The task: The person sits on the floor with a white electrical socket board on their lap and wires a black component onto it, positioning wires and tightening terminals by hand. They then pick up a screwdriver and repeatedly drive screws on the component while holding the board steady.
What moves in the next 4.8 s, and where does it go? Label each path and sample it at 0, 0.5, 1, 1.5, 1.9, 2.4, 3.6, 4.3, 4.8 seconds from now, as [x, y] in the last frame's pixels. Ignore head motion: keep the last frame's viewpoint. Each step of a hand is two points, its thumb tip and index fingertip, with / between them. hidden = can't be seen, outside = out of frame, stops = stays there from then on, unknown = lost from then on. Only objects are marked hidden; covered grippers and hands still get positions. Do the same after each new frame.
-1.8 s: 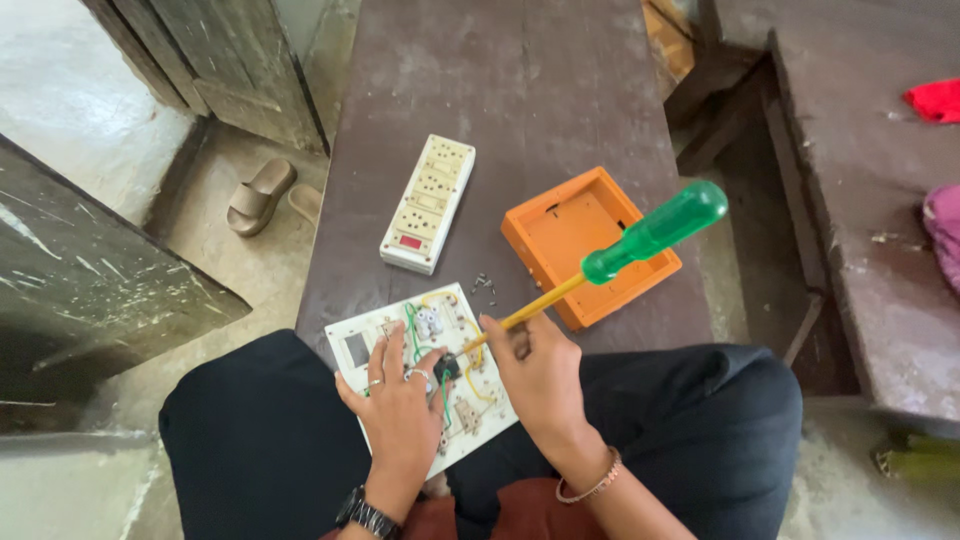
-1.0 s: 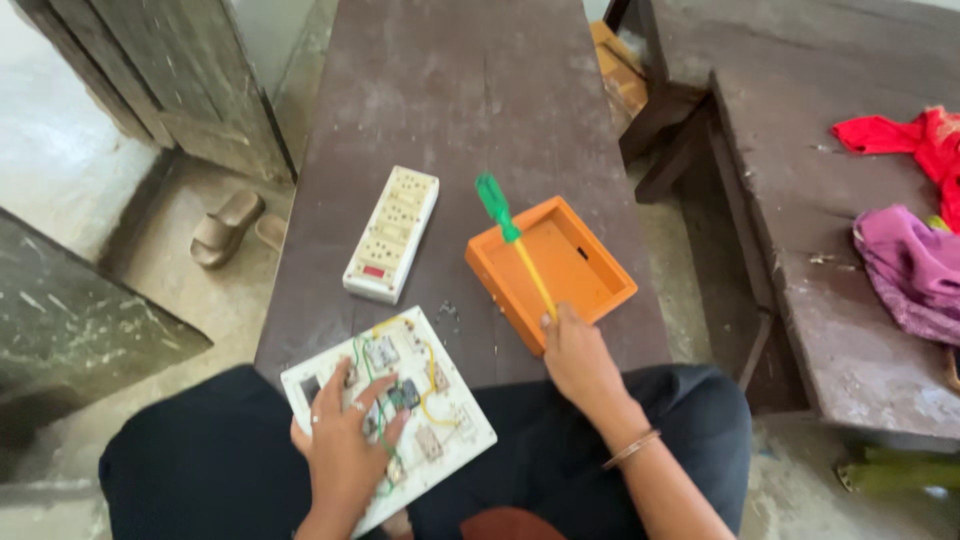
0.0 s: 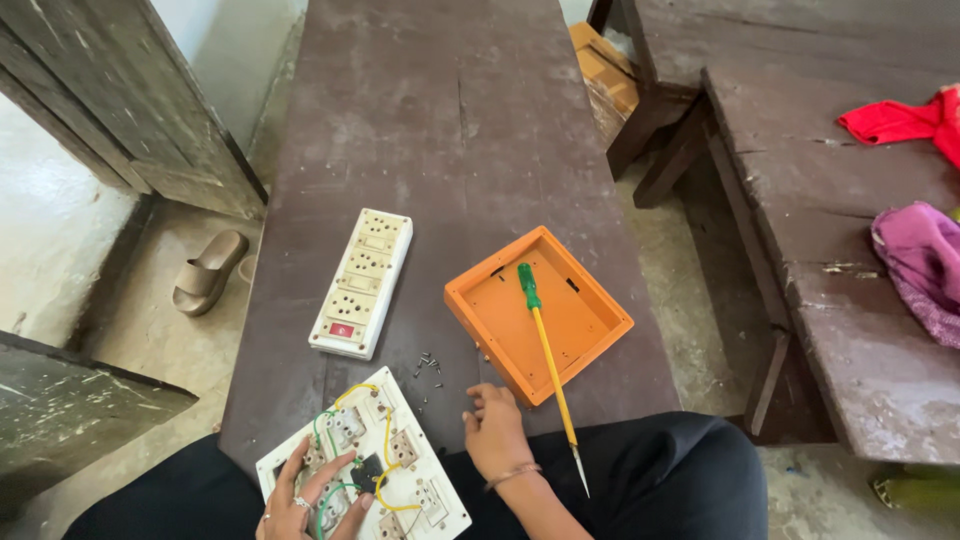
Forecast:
white wired socket board: [363, 469] [359, 472] [360, 481] [355, 484] [353, 486] [347, 481] [338, 486] stops
small metal screw: hidden hidden [451, 379] [431, 430] [434, 430] hidden hidden hidden hidden
left hand: [366, 501]/[346, 460] [373, 497]/[351, 455] [377, 495]/[360, 452] [369, 488]/[359, 447] [368, 491]/[352, 441] [372, 488]/[358, 448] stops
right hand: [467, 410]/[470, 387] [427, 408]/[424, 399] [455, 382]/[454, 375] [437, 438]/[434, 428] [440, 442]/[437, 432] [395, 507]/[388, 491] [383, 479]/[386, 451] [384, 474]/[393, 433] [381, 475]/[386, 436]

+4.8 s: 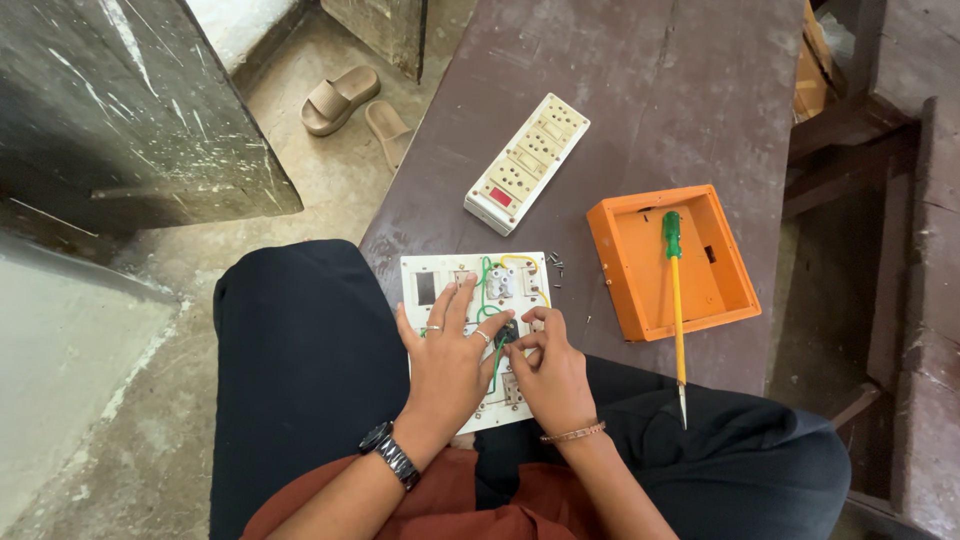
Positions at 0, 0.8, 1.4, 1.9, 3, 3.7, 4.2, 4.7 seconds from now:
left hand: [498, 353]/[508, 315] [495, 354]/[508, 318] [494, 356]/[508, 319] [494, 356]/[504, 316] [494, 358]/[490, 345] [493, 357]/[490, 344] [493, 358]/[492, 346] [486, 362]/[483, 345]
right hand: [511, 350]/[529, 318] [514, 349]/[530, 330] [513, 347]/[527, 331] [510, 351]/[514, 344] [503, 357]/[514, 354] [502, 358]/[509, 351] [503, 358]/[513, 353] [595, 331]/[606, 327]

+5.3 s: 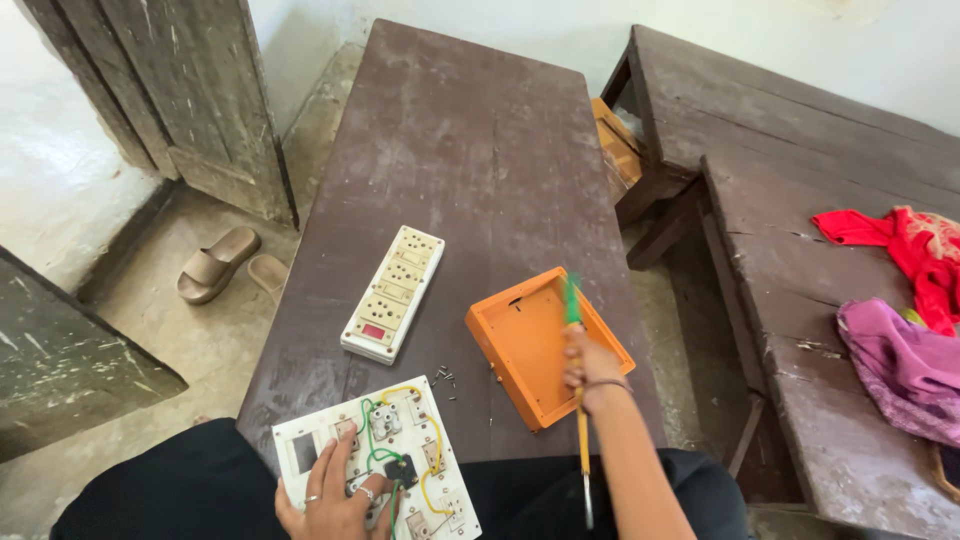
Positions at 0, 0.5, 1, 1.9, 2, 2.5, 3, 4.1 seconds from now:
green-handled screwdriver with yellow shaft: [579, 378] [638, 432] [604, 475] [565, 464] [563, 464] [549, 464] [534, 445] [503, 432]
right hand: [577, 328]/[570, 338] [637, 423]/[659, 413] [586, 467]/[609, 451] [547, 457]/[596, 444] [545, 458]/[593, 445] [531, 458]/[576, 445] [511, 452]/[546, 410] [513, 438]/[522, 399]

